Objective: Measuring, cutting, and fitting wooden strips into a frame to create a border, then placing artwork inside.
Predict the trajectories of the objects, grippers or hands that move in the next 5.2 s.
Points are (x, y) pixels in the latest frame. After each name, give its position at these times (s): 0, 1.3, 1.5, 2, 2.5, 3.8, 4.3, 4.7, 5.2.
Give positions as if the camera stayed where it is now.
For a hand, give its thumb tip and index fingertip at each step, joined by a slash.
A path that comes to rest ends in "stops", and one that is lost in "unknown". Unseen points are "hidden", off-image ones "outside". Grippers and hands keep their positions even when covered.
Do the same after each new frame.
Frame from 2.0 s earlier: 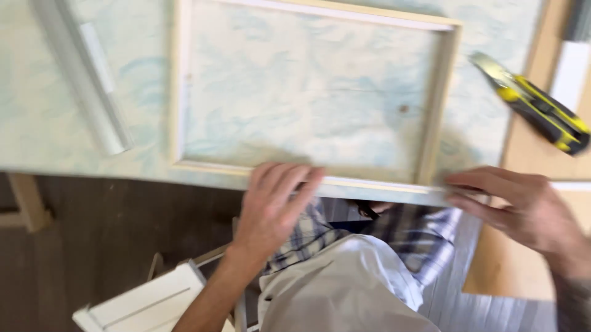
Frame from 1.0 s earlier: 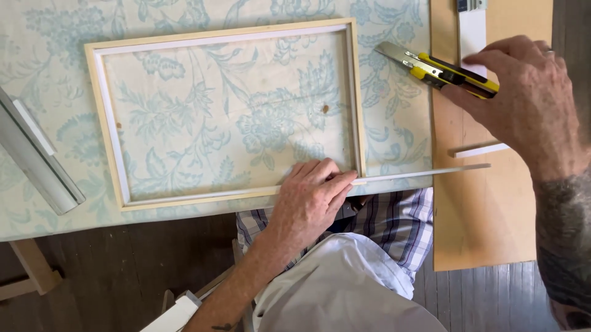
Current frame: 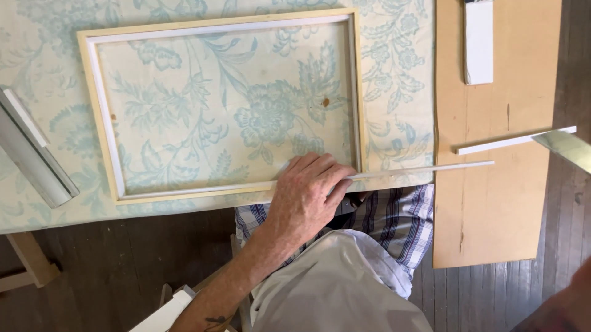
yellow and black utility knife: (571, 148) (375, 256) (377, 254) (376, 253) (373, 256) (385, 253) (491, 249) (546, 147) outside
long thin white strip: (309, 180) (309, 184) (309, 183) (310, 182) (314, 183) (316, 180) (317, 141) (358, 139) (435, 188)
light wooden picture frame: (227, 107) (227, 107) (227, 107) (227, 107) (227, 107) (227, 107) (218, 81) stops
left hand: (348, 180)/(352, 176) (341, 177)/(349, 178) (341, 177)/(349, 178) (340, 176)/(349, 178) (345, 180)/(351, 177) (348, 179)/(349, 175) (340, 140)/(342, 132) (360, 146)/(363, 134) (446, 185)/(459, 185)
right hand: (571, 168)/(557, 159) (356, 264)/(366, 263) (358, 264)/(369, 264) (357, 263)/(369, 263) (354, 263)/(366, 261) (364, 264)/(381, 257) (473, 286)/(498, 272) (525, 171)/(546, 131) outside

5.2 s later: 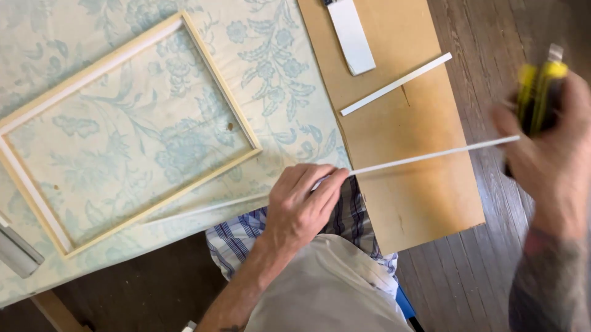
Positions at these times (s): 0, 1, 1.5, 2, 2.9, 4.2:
yellow and black utility knife: (540, 100) (393, 174) (393, 172) (392, 171) (390, 172) (392, 176)
long thin white strip: (328, 179) (340, 157) stops
left hand: (341, 173)/(345, 171) (361, 148)/(368, 146) (361, 149)/(370, 147) (365, 148)/(366, 143) (368, 141)/(366, 142) (368, 142)/(366, 141)
right hand: (492, 109)/(524, 78) (390, 212)/(397, 172) (386, 208)/(394, 172) (380, 206)/(392, 170) (383, 205)/(387, 168) (382, 210)/(388, 171)

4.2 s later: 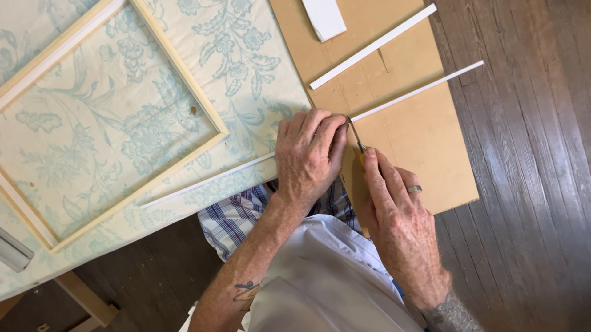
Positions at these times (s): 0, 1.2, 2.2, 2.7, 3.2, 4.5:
yellow and black utility knife: (363, 160) (367, 167) (366, 66) outside (232, 7) (232, 7)
long thin white strip: (316, 137) (249, 164) (187, 222) (119, 273) (107, 264) (133, 144)
short thin white strip offcut: hidden (423, 89) (357, 109) stops
light wooden picture frame: (85, 118) (85, 118) (85, 118) (85, 118) (85, 118) (110, 157)
left hand: (344, 122)/(342, 121) (340, 127)/(364, 114) (295, 172)/(295, 148) (215, 211)/(202, 202) (194, 199)/(190, 206) (195, 190)/(195, 185)
right hand: (365, 195)/(368, 153) (378, 207)/(372, 162) (347, 93)/(362, 56) (228, 24)/outside (195, 211)/(173, 203) (279, 156)/(273, 133)

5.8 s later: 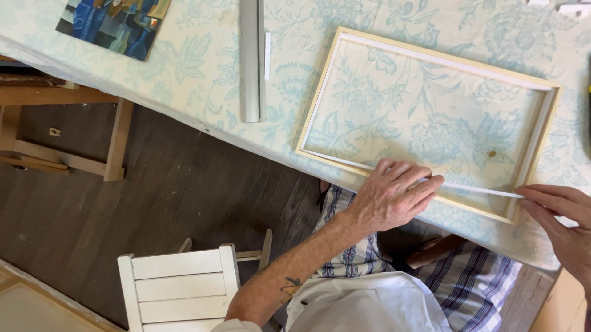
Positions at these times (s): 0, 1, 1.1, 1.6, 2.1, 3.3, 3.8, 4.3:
long thin white strip: (411, 179) (406, 176) (405, 176) (404, 174) (405, 173) (397, 180) (399, 197) (403, 186)
left hand: (432, 187)/(438, 179) (448, 198)/(475, 192) (446, 199)/(475, 192) (451, 198)/(474, 193) (458, 205)/(471, 199) (456, 207)/(463, 199) (321, 164)/(328, 159) (306, 158)/(318, 132)
right hand: (525, 202)/(522, 190) (527, 211)/(512, 195) (524, 212)/(510, 196) (507, 228)/(503, 197) (511, 221)/(506, 200) (496, 225)/(491, 210) (500, 248)/(488, 231) (495, 236)/(487, 214)

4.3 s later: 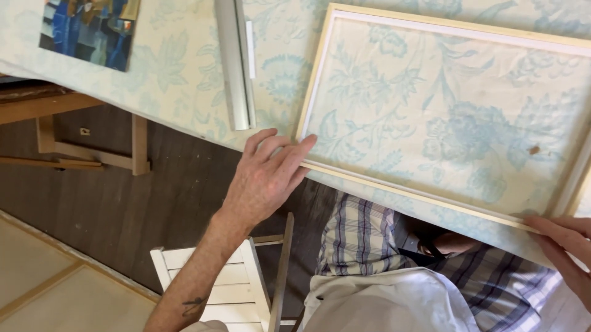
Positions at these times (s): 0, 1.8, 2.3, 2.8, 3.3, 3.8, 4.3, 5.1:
orange and blue painting of a man in a hat: (90, 31) outside (379, 14) (460, 126) (462, 115) (456, 112) (459, 108) (448, 104)
left hand: (306, 163)/(314, 139) outside (209, 41)/(202, 6) (321, 105)/(319, 77) (337, 95)/(322, 63) (340, 96)/(318, 66) (324, 77)/(323, 61) (349, 42)/(338, 3)
right hand: (539, 239)/(529, 214) (584, 250)/(583, 240) outside outside outside (589, 202)/outside (587, 201)/outside (539, 226)/outside

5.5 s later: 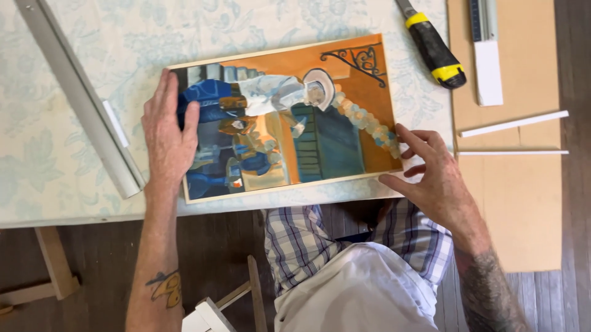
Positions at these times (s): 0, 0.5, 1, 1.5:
left hand: (196, 102)/(171, 73) (210, 112)/(182, 81) (198, 120)/(165, 88) (165, 199)/(161, 187)
right hand: (383, 179)/(396, 126) (381, 175)/(394, 129) (400, 185)/(416, 133) (507, 159)/(506, 149)

